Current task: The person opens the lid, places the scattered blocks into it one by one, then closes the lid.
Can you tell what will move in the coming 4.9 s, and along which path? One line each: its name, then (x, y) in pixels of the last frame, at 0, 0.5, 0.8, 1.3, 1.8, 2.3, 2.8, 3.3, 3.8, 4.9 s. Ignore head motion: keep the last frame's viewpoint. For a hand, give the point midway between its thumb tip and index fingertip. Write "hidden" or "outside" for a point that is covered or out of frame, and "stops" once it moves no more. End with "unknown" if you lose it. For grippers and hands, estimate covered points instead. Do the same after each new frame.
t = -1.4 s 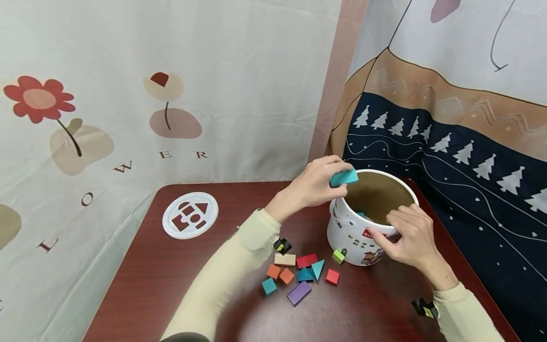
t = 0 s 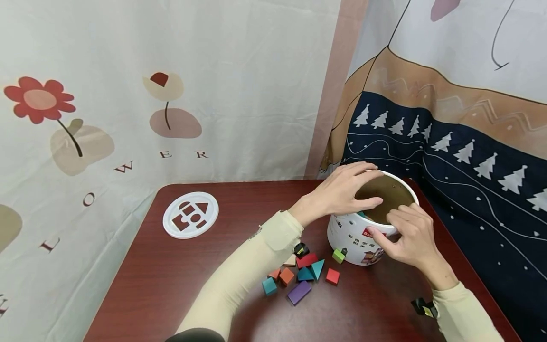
natural wood rectangular block: (290, 261) (290, 261) (290, 261) (290, 261) (290, 261) (290, 261) (287, 259) (287, 256) (286, 252) (302, 204)
left hand: (374, 188) (365, 182) (340, 181) (302, 201) (288, 238) (283, 254) (285, 259) (283, 260) (282, 254) (301, 203)

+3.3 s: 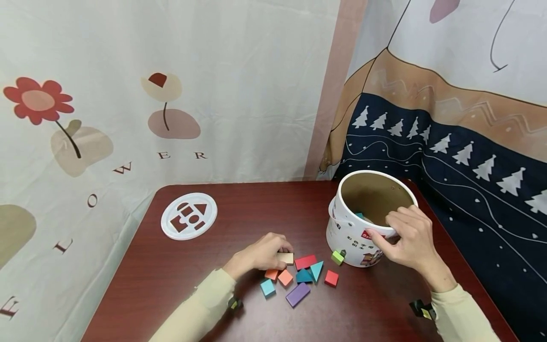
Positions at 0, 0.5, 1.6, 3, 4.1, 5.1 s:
natural wood rectangular block: (285, 257) (284, 254) (301, 206) (374, 186) hidden hidden
left hand: (282, 261) (281, 255) (300, 205) (375, 185) (381, 184) (323, 210)

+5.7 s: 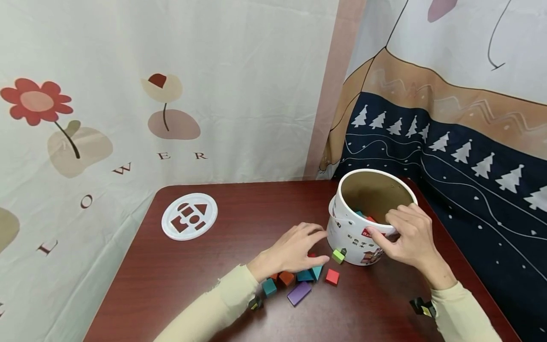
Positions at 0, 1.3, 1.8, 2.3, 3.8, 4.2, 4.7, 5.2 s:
teal triangular block: (317, 272) (318, 271) (319, 266) (315, 245) (353, 185) (369, 186) hidden hidden
left hand: (320, 247) (311, 274) (313, 269) (311, 248) (349, 186) (365, 187) (369, 187) (370, 184)

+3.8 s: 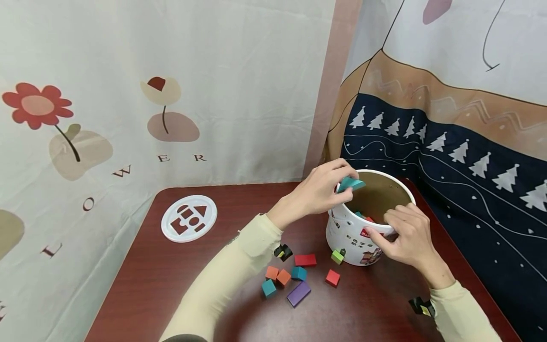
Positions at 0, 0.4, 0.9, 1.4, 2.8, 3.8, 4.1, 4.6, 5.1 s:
teal triangular block: (350, 185) (366, 186) hidden hidden hidden hidden hidden hidden hidden
red rectangular block: (305, 259) (305, 259) (305, 259) (305, 259) (305, 259) (308, 260) (308, 260) (307, 257) (305, 239)
left hand: (347, 186) (363, 187) (367, 187) (367, 184) (304, 218) (307, 263) (305, 263) (304, 259) (304, 240)

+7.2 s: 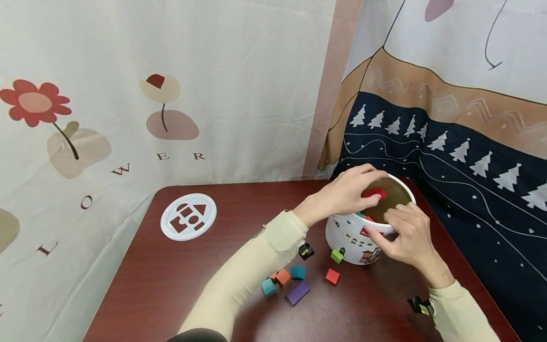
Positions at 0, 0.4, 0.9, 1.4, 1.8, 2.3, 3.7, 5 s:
blue triangular block: (298, 273) (298, 273) (298, 273) (298, 273) (298, 273) (298, 273) (297, 268) (313, 205)
left hand: (377, 187) (381, 188) (368, 186) (332, 196) (315, 213) (304, 246) (294, 270) (310, 207)

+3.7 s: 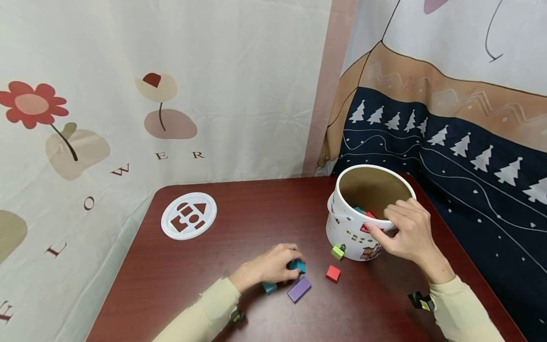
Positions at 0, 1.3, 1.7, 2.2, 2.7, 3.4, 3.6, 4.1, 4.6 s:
blue triangular block: (297, 266) (312, 203) (329, 184) (357, 177) (374, 182) hidden hidden hidden hidden
left hand: (295, 267) (309, 205) (325, 186) (354, 179) (372, 184) (380, 187) (379, 186) (360, 184) (324, 193)

